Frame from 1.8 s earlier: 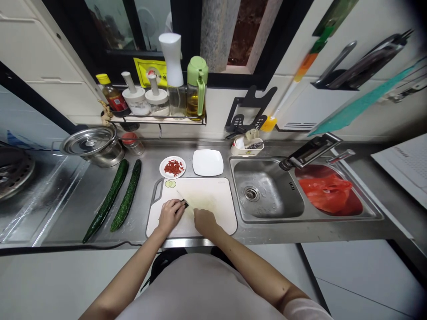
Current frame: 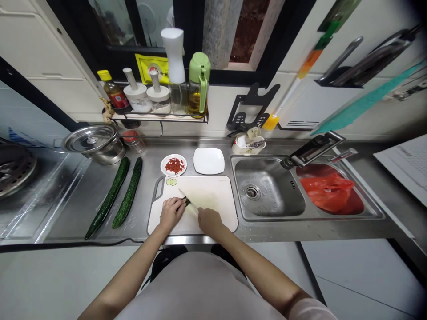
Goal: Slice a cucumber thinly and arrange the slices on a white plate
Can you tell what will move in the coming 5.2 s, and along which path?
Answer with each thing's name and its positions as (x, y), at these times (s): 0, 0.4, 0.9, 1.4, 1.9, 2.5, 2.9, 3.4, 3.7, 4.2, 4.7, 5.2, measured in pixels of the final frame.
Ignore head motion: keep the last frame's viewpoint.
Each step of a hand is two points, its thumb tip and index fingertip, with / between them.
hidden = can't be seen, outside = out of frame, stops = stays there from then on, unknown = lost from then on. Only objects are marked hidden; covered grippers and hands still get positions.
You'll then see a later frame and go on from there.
kitchen knife with black handle: (191, 204) (192, 205) (189, 202) (191, 206) (193, 207) (192, 205) (191, 204) (190, 203) (189, 203) (200, 209) (213, 208) (213, 213)
left hand: (185, 204)/(187, 201) (185, 204)/(186, 201) (185, 204)/(187, 201) (184, 204)/(186, 201) (185, 204)/(186, 202) (184, 204)/(186, 202) (185, 203)/(186, 202) (185, 203)/(186, 201) (185, 204)/(186, 202) (184, 202)/(183, 195) (200, 207)/(199, 196) (204, 215)/(202, 201)
right hand: (201, 214)/(200, 214) (201, 215)/(200, 215) (199, 212)/(197, 212) (201, 216)/(200, 215) (203, 218)/(201, 216) (202, 216)/(199, 215) (200, 215)/(198, 214) (199, 213)/(198, 213) (200, 215)/(197, 213) (210, 219)/(208, 219) (219, 216)/(218, 205) (220, 220)/(218, 208)

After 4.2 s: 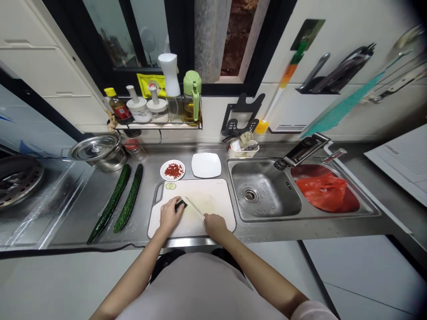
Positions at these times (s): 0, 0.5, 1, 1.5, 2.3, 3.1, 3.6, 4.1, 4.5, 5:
kitchen knife with black handle: (198, 211) (211, 209) (211, 213) (212, 214) (207, 216) (210, 212) (209, 209) (211, 210) (211, 211) (212, 202)
round cucumber slice: hidden (200, 202) (198, 206) (199, 207) (195, 196) (175, 186) stops
small partial cucumber slice: hidden hidden hidden hidden (197, 208) (197, 208) (197, 208) (190, 191) (147, 174) (152, 172)
left hand: (182, 204)/(182, 198) (198, 208)/(197, 197) (202, 215)/(200, 203) (199, 216)/(197, 211) (193, 194)/(193, 194) (173, 185)/(172, 183) (193, 191)/(192, 186) (187, 190)/(187, 192) (145, 172)/(145, 173) (168, 193)/(169, 192)
right hand: (208, 220)/(206, 220) (217, 217)/(215, 206) (217, 220)/(215, 208) (219, 220)/(215, 210) (217, 222)/(214, 212) (220, 218)/(217, 215) (220, 216)/(218, 208) (223, 217)/(220, 209) (222, 218)/(220, 211) (219, 210)/(219, 211)

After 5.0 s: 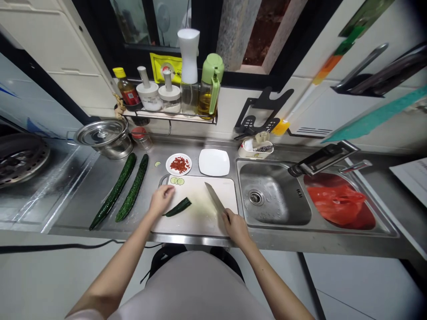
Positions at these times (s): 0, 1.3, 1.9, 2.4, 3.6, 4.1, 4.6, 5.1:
kitchen knife with black handle: (218, 204) (199, 209) (196, 207) stops
partly cut cucumber piece: (179, 208) (186, 204) stops
left hand: (173, 189)/(174, 187) (188, 205)/(191, 200) stops
right hand: (224, 213)/(223, 214) (206, 218)/(205, 216) (207, 221)/(204, 220) (206, 220)/(203, 219) (203, 216)/(200, 214) stops

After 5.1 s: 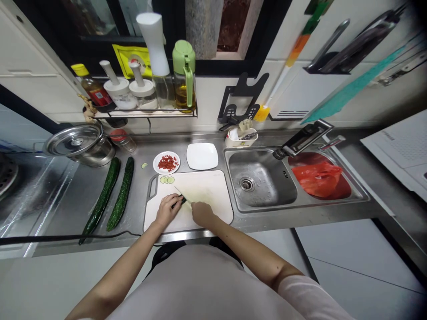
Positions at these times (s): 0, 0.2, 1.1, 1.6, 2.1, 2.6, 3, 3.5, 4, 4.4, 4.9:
kitchen knife with black handle: (187, 200) (188, 201) (187, 200) (191, 203) (203, 197) (209, 198) (208, 199) (210, 195) stops
partly cut cucumber piece: (179, 203) (180, 202) (178, 204) (176, 202) (174, 203) (163, 209) stops
round cucumber slice: hidden hidden hidden hidden (198, 193) (197, 191) (192, 187) (174, 179) stops
left hand: (181, 201)/(183, 198) (181, 201)/(183, 198) (181, 202)/(184, 198) (180, 201)/(183, 197) (176, 193)/(176, 186) (195, 190)/(197, 187) (190, 184)/(191, 186) (172, 177)/(172, 179) (172, 182)/(171, 179) (169, 181)/(168, 179) (167, 182)/(166, 181)
right hand: (196, 210)/(194, 210) (197, 211)/(195, 210) (197, 210)/(194, 209) (201, 214)/(199, 213) (212, 204)/(211, 197) (216, 203)/(213, 193) (218, 206)/(214, 195) (222, 203)/(218, 193) (220, 203)/(217, 194) (220, 203)/(217, 194) (216, 200)/(215, 198)

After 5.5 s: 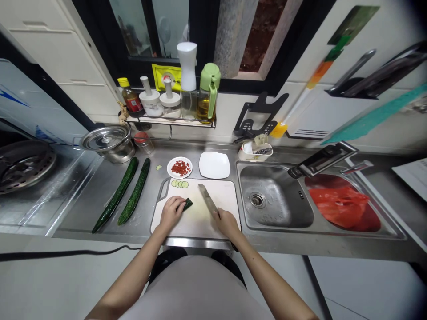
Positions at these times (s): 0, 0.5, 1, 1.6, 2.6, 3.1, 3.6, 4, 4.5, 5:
kitchen knife with black handle: (210, 204) (199, 206) (197, 206) (195, 203) (196, 206) (194, 204) stops
right hand: (215, 212)/(216, 215) (206, 214)/(207, 215) (204, 215)/(204, 216) (202, 213)/(203, 215) (203, 217)/(203, 217) (202, 214)/(200, 214) (200, 213)/(199, 213) (202, 215)/(201, 216) (200, 213)/(199, 213) (200, 212)/(199, 213)

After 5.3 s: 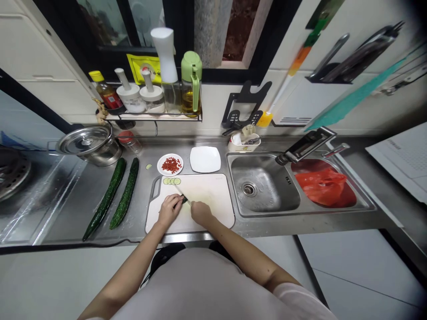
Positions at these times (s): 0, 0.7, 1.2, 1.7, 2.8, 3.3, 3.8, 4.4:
kitchen knife with black handle: (186, 198) (200, 202) (207, 204) (207, 202) (213, 193) (212, 194) (213, 192) (193, 200)
partly cut cucumber piece: (181, 202) (179, 205) (168, 205) (168, 205) (168, 205) (168, 205) (174, 200) (177, 201)
round cucumber slice: hidden (197, 195) (198, 195) (200, 195) (181, 181) stops
left hand: (181, 201)/(185, 198) (178, 197)/(179, 192) (196, 196)/(197, 192) (198, 194)/(199, 194) (178, 180)/(178, 180) (177, 183)/(177, 180) (179, 197)/(179, 194) (181, 201)/(184, 197)
right hand: (195, 207)/(193, 208) (206, 212)/(207, 201) (210, 214)/(209, 201) (211, 211)/(210, 199) (216, 203)/(219, 195) (216, 204)/(216, 197) (216, 200)/(216, 204) (199, 207)/(201, 210)

